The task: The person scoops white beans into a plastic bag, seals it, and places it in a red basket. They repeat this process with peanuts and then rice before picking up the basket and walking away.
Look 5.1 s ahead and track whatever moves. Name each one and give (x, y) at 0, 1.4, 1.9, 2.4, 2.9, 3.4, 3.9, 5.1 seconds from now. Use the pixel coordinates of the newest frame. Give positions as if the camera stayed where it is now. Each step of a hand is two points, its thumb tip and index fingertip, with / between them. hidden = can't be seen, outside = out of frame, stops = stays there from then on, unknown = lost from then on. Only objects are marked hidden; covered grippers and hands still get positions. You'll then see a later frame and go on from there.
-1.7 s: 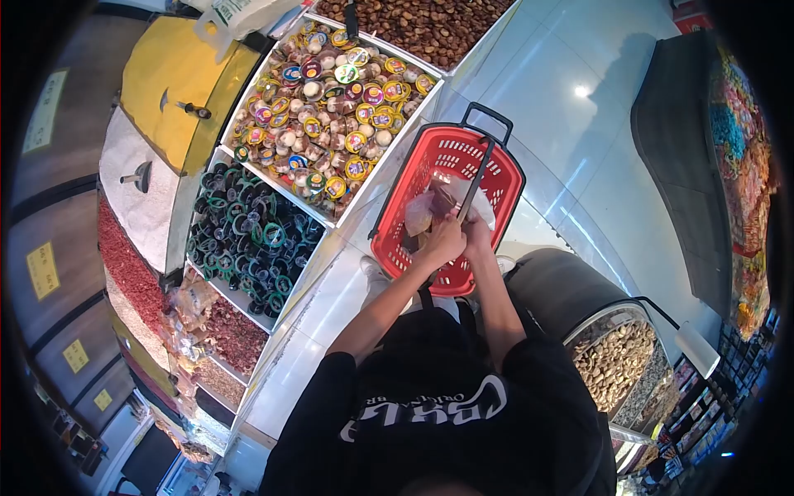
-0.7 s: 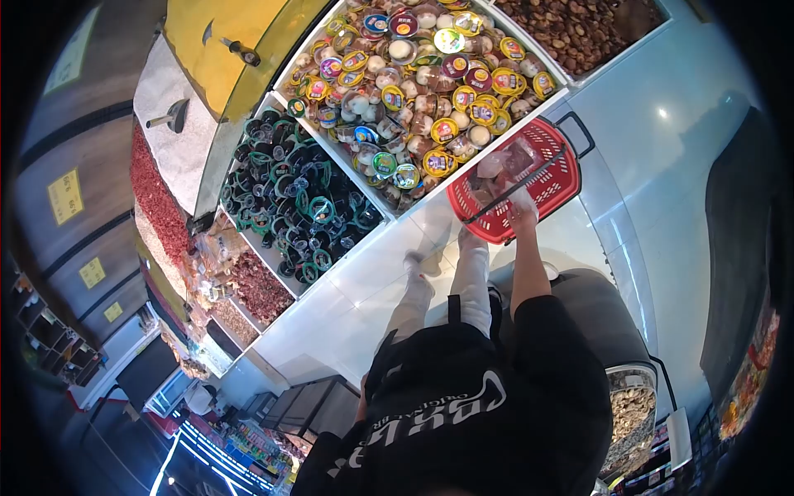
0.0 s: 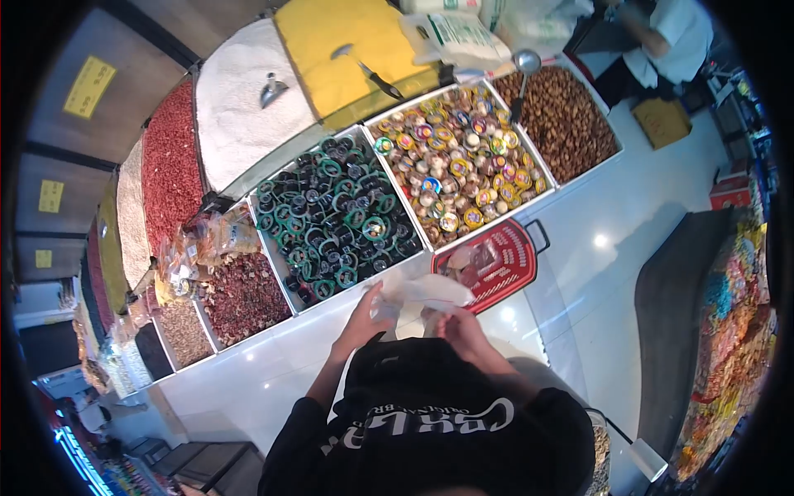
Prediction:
clear plastic bag for rice: (426, 293) (277, 221) (321, 225) (317, 231) (280, 224) (242, 197) (248, 150) (202, 81)
left hand: (390, 319)/(380, 286) (292, 252)/(280, 237) (322, 212)/(324, 213) (319, 217)/(325, 223) (253, 220)/(254, 226) (270, 208)/(267, 194) (244, 157)/(262, 156) (184, 89)/(190, 92)
right hand: (449, 309)/(448, 318) (284, 248)/(288, 221) (331, 226)/(335, 221) (314, 213)/(329, 225) (293, 208)/(301, 222) (245, 198)/(249, 195) (251, 156)/(262, 150) (205, 58)/(213, 55)

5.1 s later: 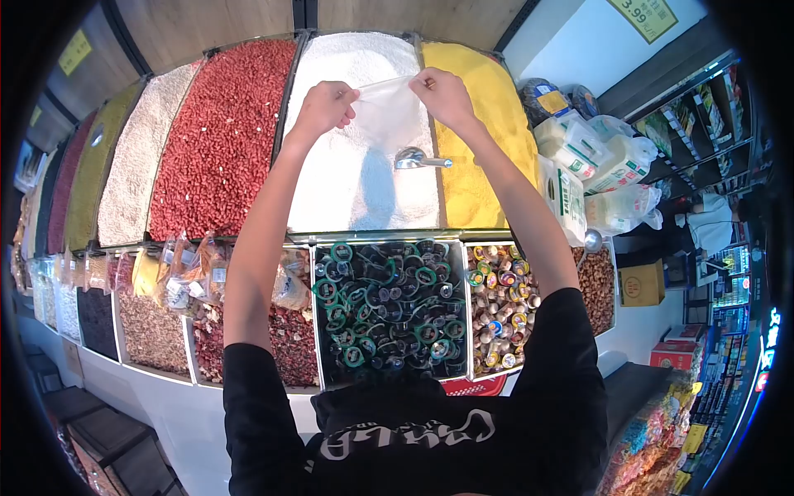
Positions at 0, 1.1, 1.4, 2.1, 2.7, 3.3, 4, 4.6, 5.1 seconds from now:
clear plastic bag for rice: (388, 109) (347, 117) (308, 169) (320, 183) stops
left hand: (356, 94)/(355, 102) (311, 144)/(308, 134) (286, 206)/(284, 190) (389, 249)/(379, 221) (392, 413)/(411, 403) (467, 400)/(489, 389) (470, 383)/(491, 371) (471, 384)/(491, 372) (466, 385)/(478, 370)
right hand: (413, 84)/(417, 86) (382, 130)/(384, 125) (388, 266)/(384, 250) (439, 390)/(439, 386) (396, 467)/(396, 468) (457, 438)/(455, 437) (455, 407)/(454, 407) (458, 398)/(456, 400) (450, 356)/(452, 352)

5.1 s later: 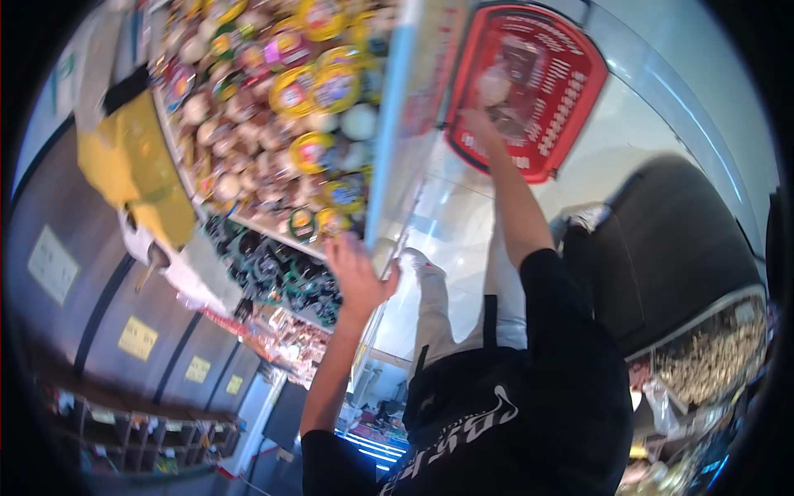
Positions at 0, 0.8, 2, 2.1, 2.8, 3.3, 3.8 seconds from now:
red shopping basket: (526, 92) (490, 151) (423, 343) (423, 345) (388, 404) (393, 421) (392, 427)
left hand: (394, 260)/(364, 238) (389, 280)/(352, 250) (389, 380)/(390, 378) (374, 380)/(374, 380) (425, 397)/(429, 390) (415, 405)/(415, 402) (416, 408)/(416, 401)
right hand: (460, 114)/(463, 99) (497, 159)/(494, 168) (447, 318)/(447, 327) (443, 319)/(444, 327) (422, 396)/(414, 390) (444, 315)/(448, 305) (435, 362)/(433, 359)

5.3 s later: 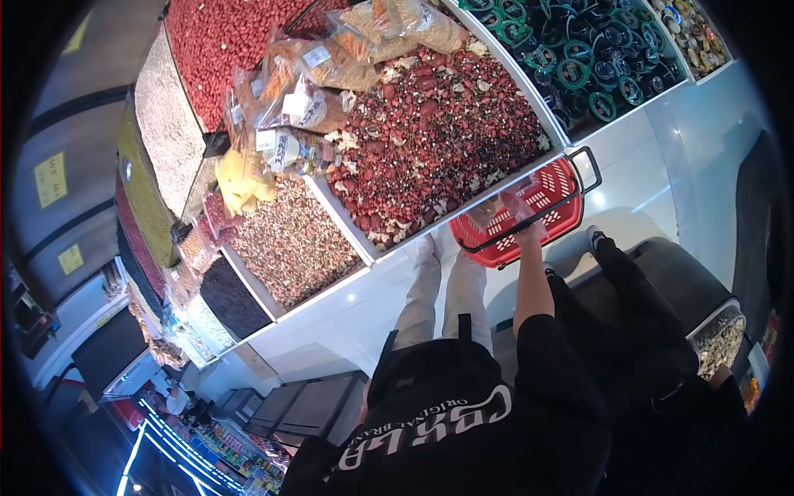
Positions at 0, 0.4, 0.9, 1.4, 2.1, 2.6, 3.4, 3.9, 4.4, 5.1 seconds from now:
clear plastic bag for red peanuts: (530, 232) (546, 242) (511, 251) (270, 260) (249, 254) (296, 200) (327, 201) (314, 209) (269, 217) (282, 99)
left hand: (359, 374)/(359, 370) (358, 379)/(360, 376) (368, 341)/(368, 325) (249, 354)/(215, 306) (207, 329)/(195, 299) (270, 280)/(237, 256) (299, 248)/(285, 237) (274, 254)/(286, 261) (291, 270)/(263, 228) (229, 162)/(257, 132)
right hand: (531, 210)/(523, 205) (553, 244)/(547, 244) (505, 277)/(498, 283) (212, 342)/(213, 340) (206, 324)/(196, 289) (234, 261)/(244, 226) (300, 235)/(296, 223) (268, 247)/(278, 254) (193, 307)/(203, 317) (225, 170)/(235, 127)

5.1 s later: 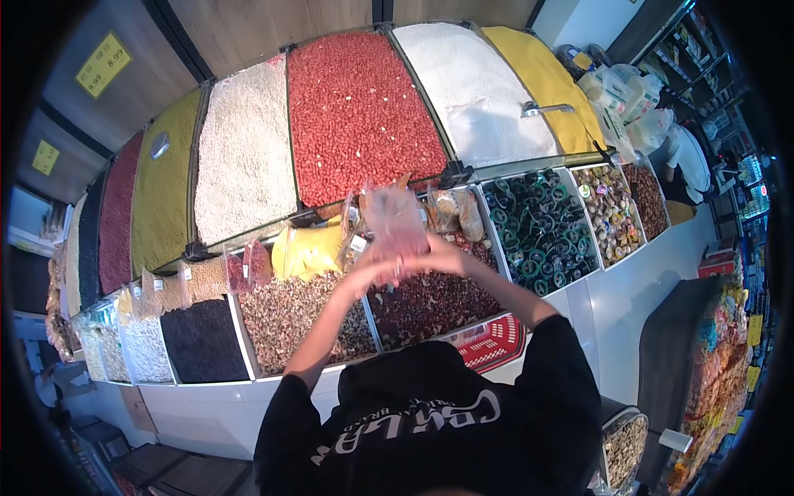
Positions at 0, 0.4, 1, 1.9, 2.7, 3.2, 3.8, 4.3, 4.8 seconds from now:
red shopping basket: (488, 342) (488, 342) (488, 342) (488, 342) (488, 342) (477, 342) (482, 347) (488, 359) (420, 428)
clear plastic bag for red peanuts: (395, 228) (378, 141) (383, 93) (328, 157) stops
left hand: (400, 258)/(401, 247) (361, 151)/(368, 153) (354, 76)/(357, 83) (347, 313)/(340, 314) (468, 331)/(482, 319) (458, 331)/(469, 319) (465, 333)/(471, 320) (467, 359)/(480, 341) (428, 451)/(429, 438)
right hand: (405, 263)/(400, 239) (402, 140)/(403, 138) (414, 64)/(408, 60) (448, 368)/(449, 365) (488, 370)/(487, 372) (460, 377)/(465, 369) (475, 364)/(475, 364) (473, 378)/(469, 370) (440, 461)/(442, 455)

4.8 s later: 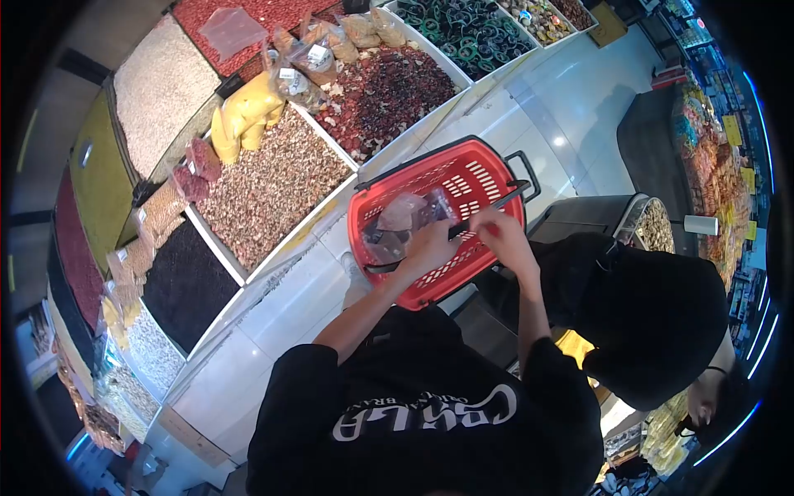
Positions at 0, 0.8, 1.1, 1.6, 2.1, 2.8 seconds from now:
red shopping basket: (437, 223) (407, 299) (392, 312) (379, 305) (389, 253) (384, 229)
clear plastic bag of white beans: (401, 212) (401, 212) (408, 296) (396, 274) (390, 249) (408, 251)
left hand: (460, 239)/(452, 227) (420, 336)/(413, 321) (401, 340)/(398, 328) (375, 324)/(365, 310) (339, 436)/(333, 438) (335, 445)/(336, 445)
right hand: (480, 233)/(476, 220) (386, 266)/(387, 260) (407, 300)/(396, 298) (417, 278)/(409, 281) (401, 248)/(392, 251) (413, 253)/(412, 250)

